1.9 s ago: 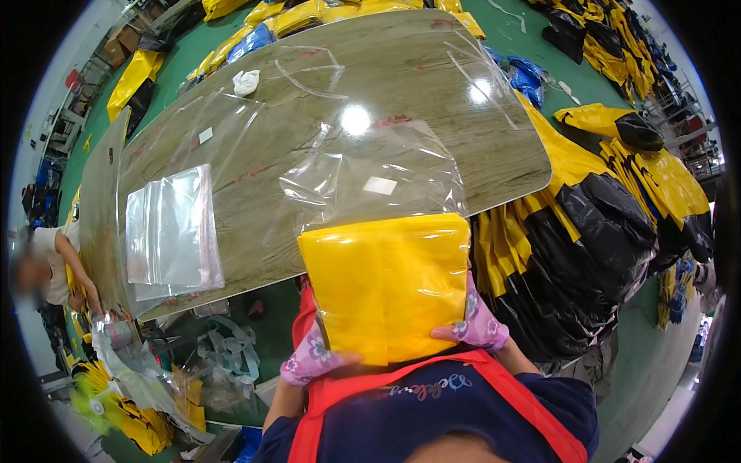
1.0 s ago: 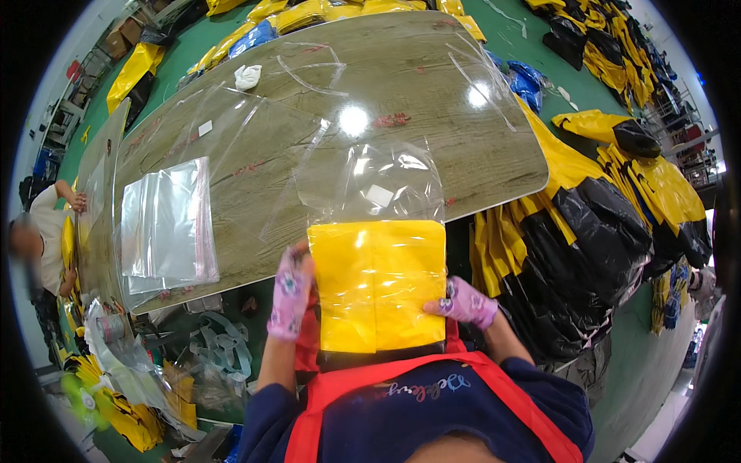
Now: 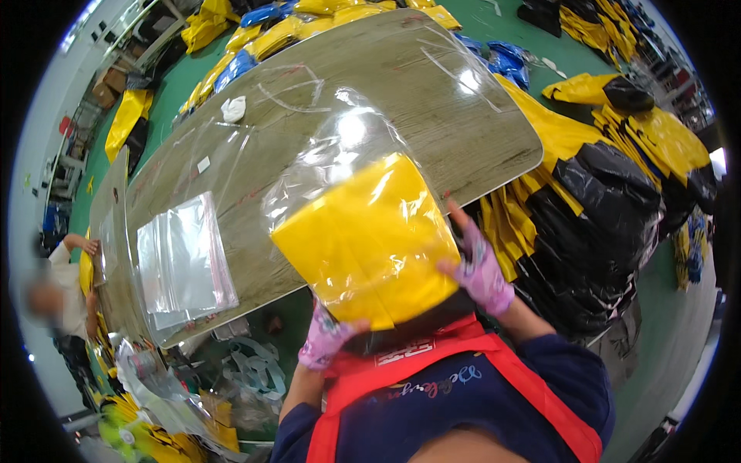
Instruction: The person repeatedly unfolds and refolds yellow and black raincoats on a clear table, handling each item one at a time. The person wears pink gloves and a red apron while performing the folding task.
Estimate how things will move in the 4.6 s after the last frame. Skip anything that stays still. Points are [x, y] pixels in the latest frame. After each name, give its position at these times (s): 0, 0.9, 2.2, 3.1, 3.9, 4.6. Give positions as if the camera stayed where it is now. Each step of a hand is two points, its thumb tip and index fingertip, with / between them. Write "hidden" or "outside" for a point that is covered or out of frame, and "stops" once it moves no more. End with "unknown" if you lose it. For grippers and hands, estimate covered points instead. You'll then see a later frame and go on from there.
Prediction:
yellow and black raincoat: [373, 249] [362, 202] [347, 166] [379, 112] [396, 111] [429, 119]
clear plastic bag with label: [357, 220] [322, 195] [311, 149] [342, 90] [363, 76] [418, 147]
left hand: [365, 322]/[346, 280] [429, 248]/[436, 204] [497, 274]/[522, 241] [435, 238]/[426, 223] [392, 181]/[368, 154] [371, 135]/[351, 86]
right hand: [442, 267]/[442, 218] [430, 242]/[439, 215] [459, 198]/[468, 167] [471, 158]/[474, 131] [472, 166]/[481, 149] [547, 125]/[556, 90]

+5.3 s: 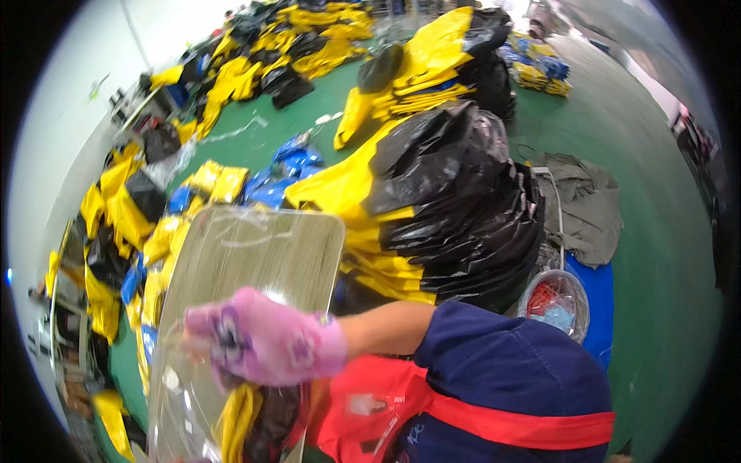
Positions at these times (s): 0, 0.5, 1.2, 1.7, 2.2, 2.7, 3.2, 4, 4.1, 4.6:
yellow and black raincoat: [257, 424] [309, 407] [288, 411] [312, 411] [279, 403] hidden hidden hidden hidden hidden
clear plastic bag with label: [220, 417] [295, 399] [275, 402] [308, 409] [275, 400] hidden hidden hidden hidden hidden
yellow and black raincoat: [388, 168] [388, 168] [388, 168] [388, 168] [387, 165] [247, 251] [309, 307] [252, 382] [252, 384] [266, 354]
left hand: [152, 436]/[160, 417] [212, 394]/[221, 383] [214, 422]/[224, 410] [262, 449]/[255, 435] [227, 414]/[223, 407] [194, 352]/[208, 332] [211, 336]/[219, 341] [222, 437]/[208, 434] [229, 439]/[214, 435] [239, 410]/[212, 402]
right hand: [208, 344]/[218, 352] [220, 386]/[218, 385] [244, 322]/[242, 330] [329, 363]/[316, 356] [354, 211]/[360, 191] [336, 328]/[294, 354] [380, 244]/[377, 242] [284, 263]/[282, 272] [281, 273]/[278, 276] [259, 198]/[277, 188]

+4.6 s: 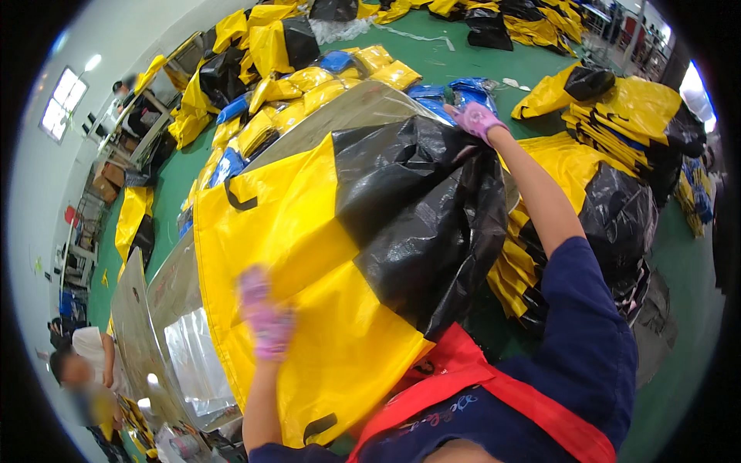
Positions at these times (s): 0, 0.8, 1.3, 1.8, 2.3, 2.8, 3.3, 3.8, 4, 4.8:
yellow and black raincoat: [347, 255] [281, 233] [296, 290] [317, 296] [346, 278] [340, 246] [353, 274] [348, 282] [331, 279] [316, 270]
left hand: [289, 295]/[267, 272] [446, 334]/[458, 302] [315, 274]/[311, 260] [234, 293]/[229, 275] [216, 313]/[197, 317] [215, 292]/[198, 293] [343, 280]/[337, 249] [407, 277]/[417, 251] [346, 313]/[347, 277] [207, 352]/[200, 356]
right hand: [444, 112]/[462, 115] [272, 133]/[275, 131] [391, 334]/[358, 346] [382, 357]/[373, 330] [391, 160]/[393, 134] [415, 138]/[416, 123] [433, 323]/[397, 293] [383, 241]/[394, 233] [388, 226]/[392, 220] [427, 206]/[440, 206]

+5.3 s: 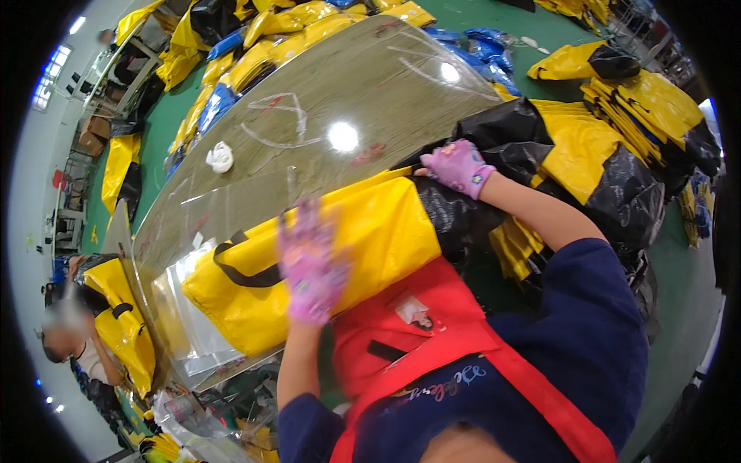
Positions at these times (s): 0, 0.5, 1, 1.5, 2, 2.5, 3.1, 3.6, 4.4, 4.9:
yellow and black raincoat: [376, 231] [375, 235] [327, 258] [305, 263] [351, 228] [360, 235] [412, 198] [419, 202] [437, 247] [428, 233]
clear plastic bag with label: [208, 231] [208, 231] [208, 231] [208, 231] [208, 231] [208, 231] [208, 231] [254, 243] [292, 239] [291, 237]
left hand: [343, 248]/[318, 213] [439, 196]/[426, 162] [391, 230]/[399, 211] [225, 315]/[217, 315] [347, 213]/[335, 196] [371, 204]/[371, 165] [380, 241]/[373, 237] [318, 247]/[314, 222] [224, 164]/[218, 163] [325, 241]/[324, 219]
right hand: [422, 174]/[437, 167] [486, 147]/[484, 122] [396, 252]/[353, 225] [322, 278]/[316, 242] [332, 285]/[315, 263] [380, 258]/[374, 209] [450, 204]/[448, 200] [463, 202]/[455, 200] [477, 235]/[471, 228] [467, 220]/[461, 213]

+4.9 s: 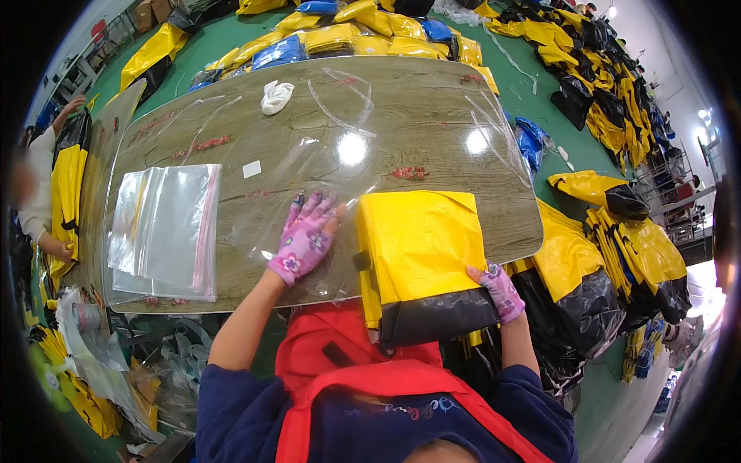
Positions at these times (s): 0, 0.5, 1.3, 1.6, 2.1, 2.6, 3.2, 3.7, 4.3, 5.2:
yellow and black raincoat: [425, 266] [348, 317] [352, 315] [352, 317] [358, 317] [354, 318] [371, 322] [372, 315] [355, 319] [353, 318]
clear plastic bag with label: [289, 208] [286, 210] [344, 198] [350, 203] [347, 222] [341, 216] [364, 245] [380, 241] [357, 263] [354, 270]
left hand: [332, 226]/[341, 207] [325, 292]/[333, 247] [297, 271]/[289, 244] [314, 289]/[305, 260] [334, 343]/[325, 317] [302, 273]/[295, 255] [332, 333]/[336, 316] [280, 283]/[278, 268] [344, 369]/[336, 339] [324, 368]/[324, 336]
right hand: [469, 269]/[463, 261] [406, 285]/[403, 267] [409, 258]/[414, 259] [419, 290]/[421, 298] [402, 345]/[403, 310] [421, 296]/[417, 300] [413, 317]/[405, 292] [432, 296]/[433, 291] [405, 349]/[414, 313] [405, 359]/[398, 339]

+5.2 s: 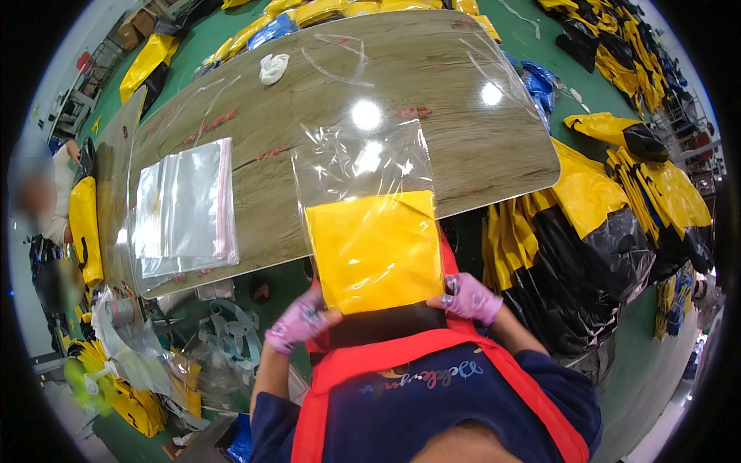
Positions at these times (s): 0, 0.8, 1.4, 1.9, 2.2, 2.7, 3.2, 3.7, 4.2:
yellow and black raincoat: [375, 264] [348, 204] [389, 173] [405, 73] [428, 93] [439, 108] [433, 103] [399, 244] [389, 236]
clear plastic bag with label: [369, 214] [296, 177] [338, 150] [374, 39] [386, 90] [431, 115] [432, 99] [393, 211] [385, 210]
left hand: [347, 315]/[346, 283] [362, 282]/[360, 266] [429, 208]/[421, 151] [418, 184]/[414, 159] [430, 165]/[399, 106] [405, 180]/[352, 52] [240, 49]/[267, 49] [314, 118]/[323, 127] [320, 139]/[334, 132]
right hand: [429, 301]/[421, 281] [440, 258]/[442, 205] [443, 217]/[462, 168] [540, 144]/[508, 112] [509, 160]/[542, 98] [553, 82]/[533, 85] [564, 61]/[565, 57] [455, 97]/[448, 88] [345, 83]/[349, 80]

